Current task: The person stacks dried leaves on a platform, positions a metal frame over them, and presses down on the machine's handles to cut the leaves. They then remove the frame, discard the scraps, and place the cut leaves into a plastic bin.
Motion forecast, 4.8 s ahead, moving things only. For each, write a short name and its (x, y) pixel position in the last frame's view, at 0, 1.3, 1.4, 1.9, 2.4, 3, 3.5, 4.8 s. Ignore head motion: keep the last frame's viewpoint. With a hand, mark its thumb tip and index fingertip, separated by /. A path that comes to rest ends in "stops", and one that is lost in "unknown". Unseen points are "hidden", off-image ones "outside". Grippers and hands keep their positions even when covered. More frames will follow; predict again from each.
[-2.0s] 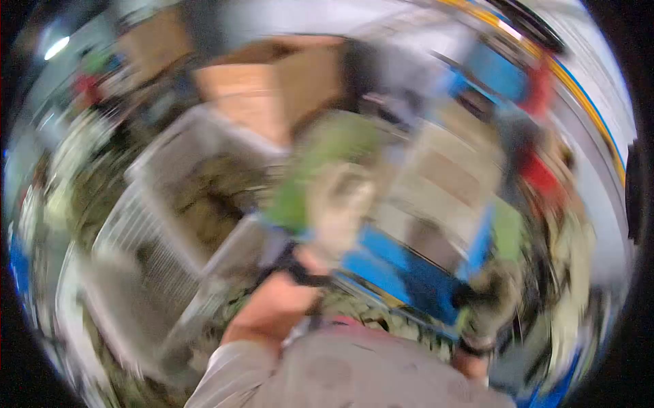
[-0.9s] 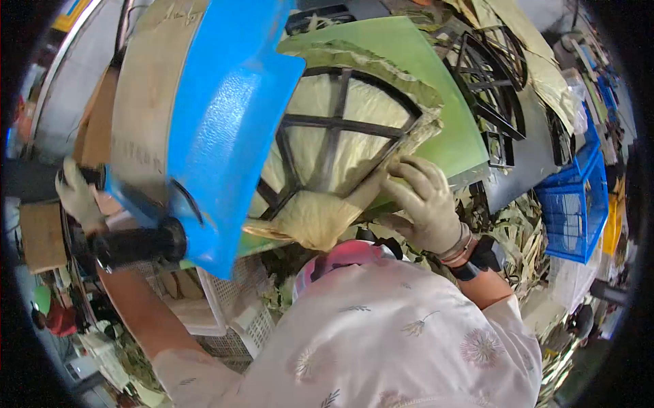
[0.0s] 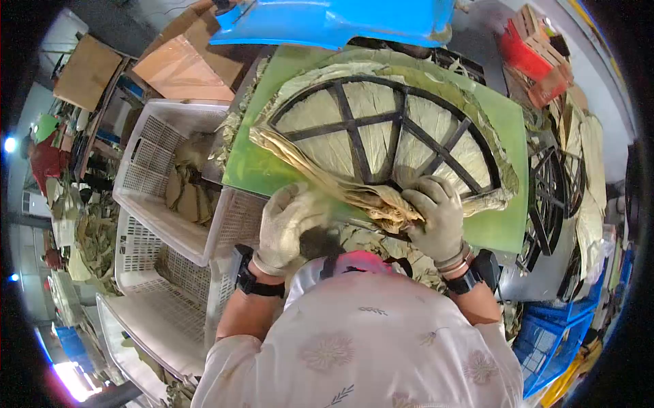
black fan-shaped metal cutting frame: (380, 128) (407, 134) (407, 133) (402, 149) (398, 153) (544, 243) (554, 272) hidden
stack of fan-shaped dried leaves: (376, 143) (376, 143) (376, 143) (376, 143) (377, 159) (385, 160) (384, 162) (352, 129)
bunch of dried leaf trimmings: (386, 207) (545, 349) (509, 347) hidden hidden hidden hidden hidden
left hand: (300, 200)/(306, 186) (416, 213)/(429, 197) (417, 213)/(429, 195) (409, 231)/(414, 195) (410, 241)/(386, 208) (417, 240)/(411, 194) (420, 233)/(416, 195) (297, 177)/(305, 167)
right hand: (411, 220)/(408, 193) (551, 373)/(553, 377) (538, 344)/(545, 347) (439, 192)/(433, 167) (433, 204)/(427, 193) (535, 287)/(540, 281) (543, 283)/(545, 282) (433, 136)/(428, 112)

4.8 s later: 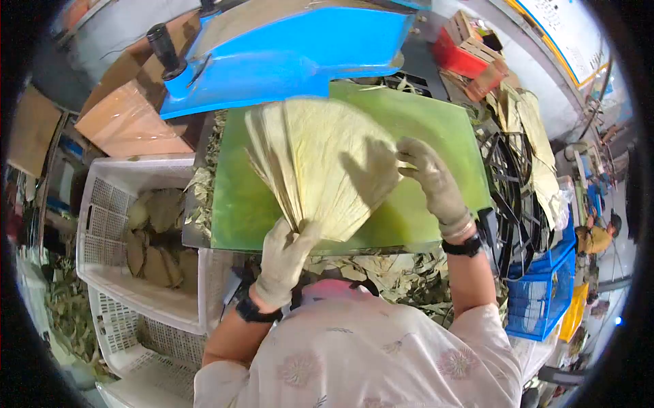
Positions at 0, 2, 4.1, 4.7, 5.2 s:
stack of fan-shaped dried leaves: (322, 165) (333, 222) hidden outside outside
left hand: (308, 228)/(309, 216) (290, 261)/(293, 230) unknown
right hand: (425, 166)/(407, 142) (396, 216)/(371, 199) unknown

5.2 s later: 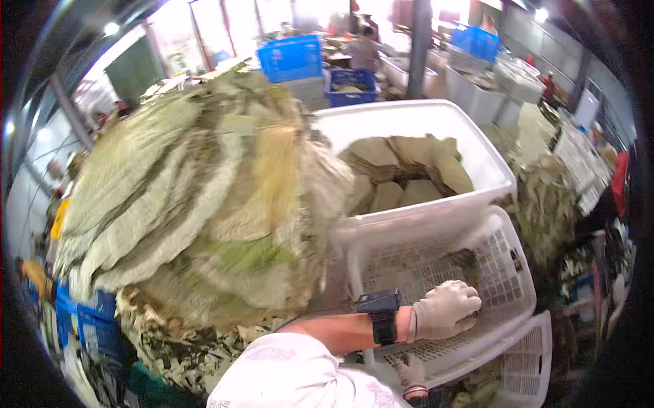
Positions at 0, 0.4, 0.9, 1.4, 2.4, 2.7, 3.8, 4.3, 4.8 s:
left hand: (468, 323)/(471, 309) (273, 334)/(248, 309) (127, 221)/(109, 195) (128, 217)/(118, 197) (137, 222)/(127, 207) (138, 225)/(129, 210) (145, 213)/(136, 206) (139, 216)/(130, 213) (90, 239)/(75, 218)
right hand: (397, 362)/(404, 355) (390, 365)/(395, 360) (387, 369)/(393, 363) (391, 367)/(395, 362) (390, 372)/(395, 369) (390, 372)/(394, 369) (392, 379)/(397, 377) (385, 378)/(393, 377) (389, 372)/(397, 372)

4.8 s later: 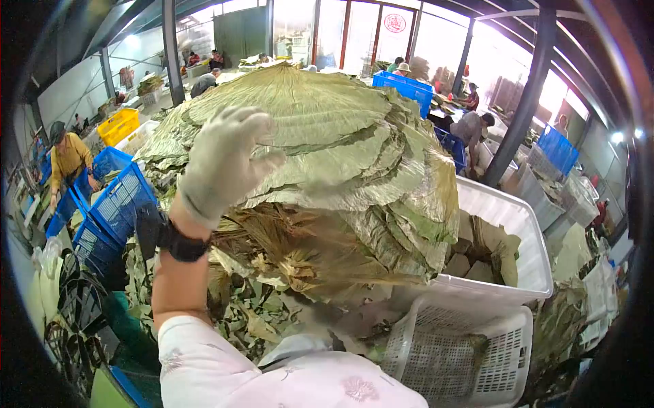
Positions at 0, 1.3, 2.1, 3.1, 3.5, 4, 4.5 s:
stack of large whole dried leaves: (291, 110) (299, 101) (301, 63) (293, 119) (301, 122) (296, 94) (297, 109)
left hand: (278, 155)/(271, 118) (285, 138)/(294, 122) (269, 88)/(264, 81) (291, 165)/(289, 143) (309, 185)/(311, 156) (308, 137)/(305, 122) (302, 148)/(307, 134)

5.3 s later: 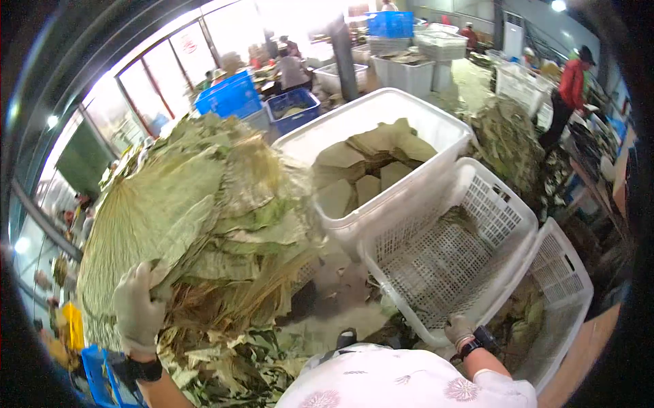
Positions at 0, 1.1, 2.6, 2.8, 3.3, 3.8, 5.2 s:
stack of large whole dried leaves: (153, 219) (140, 227) (371, 42) (553, 111) (538, 225) (527, 244) hidden
left hand: (169, 292)/(151, 265) (150, 267)/(148, 253) unknown
right hand: (444, 326)/(449, 322) (448, 324)/(450, 321) (447, 289)/(452, 280) (481, 265)/(479, 248) (531, 293)/(521, 271) (549, 320)/(543, 294) unknown

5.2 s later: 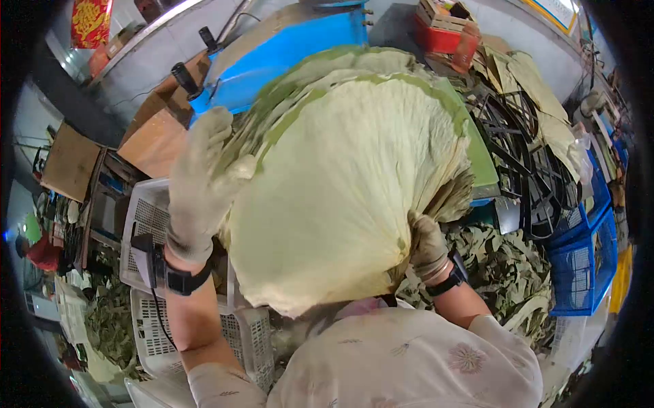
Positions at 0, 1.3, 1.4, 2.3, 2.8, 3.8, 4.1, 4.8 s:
stack of large whole dried leaves: (342, 178) (372, 177) (376, 176) (379, 179) (373, 164) (366, 164) stops
left hand: (247, 164)/(228, 121) (361, 233)/(372, 195) (355, 225)/(370, 193) (344, 249)/(346, 212) (331, 217)/(330, 172) (335, 212)/(346, 182) (305, 214)/(314, 175) (327, 217)/(326, 171)
right hand: (411, 215)/(398, 211) (425, 214)/(407, 207) (425, 214)/(406, 208) (439, 187)/(418, 178) (425, 193)/(407, 185) (398, 193)/(395, 203) (406, 188)/(391, 187) (417, 186)/(395, 183)

